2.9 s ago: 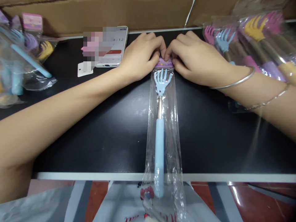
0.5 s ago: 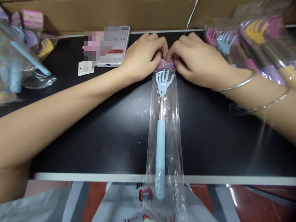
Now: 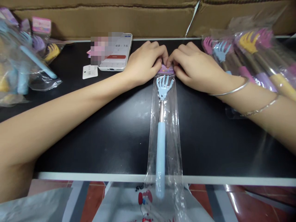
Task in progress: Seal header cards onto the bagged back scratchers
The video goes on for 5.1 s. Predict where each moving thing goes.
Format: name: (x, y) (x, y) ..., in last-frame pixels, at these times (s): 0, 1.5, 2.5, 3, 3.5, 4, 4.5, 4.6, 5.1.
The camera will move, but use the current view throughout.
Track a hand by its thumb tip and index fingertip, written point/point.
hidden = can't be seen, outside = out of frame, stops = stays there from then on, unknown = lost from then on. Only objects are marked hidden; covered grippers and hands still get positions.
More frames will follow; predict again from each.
right hand: (175, 67)/(170, 67) (174, 67)/(169, 68) (175, 67)/(168, 66) (175, 68)/(169, 67) (175, 68)/(169, 67) (174, 66)/(167, 64) (174, 66)/(169, 61) stops

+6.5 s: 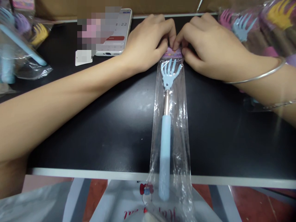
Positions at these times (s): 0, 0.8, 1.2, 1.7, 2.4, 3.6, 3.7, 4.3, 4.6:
left hand: (159, 43)/(171, 45) (160, 44)/(171, 45) (159, 44)/(171, 44) (160, 44)/(173, 45) (165, 41)/(174, 44) (162, 45)/(172, 43) (160, 46)/(171, 44) (166, 41)/(179, 45) (160, 45)/(172, 42)

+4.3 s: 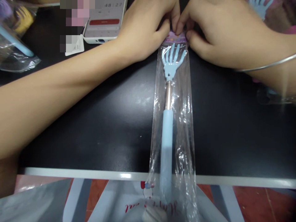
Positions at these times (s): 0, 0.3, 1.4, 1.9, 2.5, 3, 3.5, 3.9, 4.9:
bagged blue back scratcher with header card: (168, 119) (168, 119) (167, 118) (167, 117) (163, 117) (162, 118) (164, 116) (166, 116) (145, 116)
left hand: (168, 23)/(183, 28) (162, 28)/(175, 25) (165, 22)/(173, 27) (166, 23)/(174, 32) (166, 25)/(173, 33) (167, 26)/(172, 33) (167, 24)/(172, 33) (177, 32)/(173, 33) unknown
right hand: (189, 29)/(175, 24) (188, 30)/(176, 25) (188, 31)/(179, 28) (187, 33)/(179, 36) (188, 33)/(181, 36) (190, 34)/(179, 35) (189, 34)/(181, 37) (192, 33)/(181, 37) (198, 21)/(186, 33)

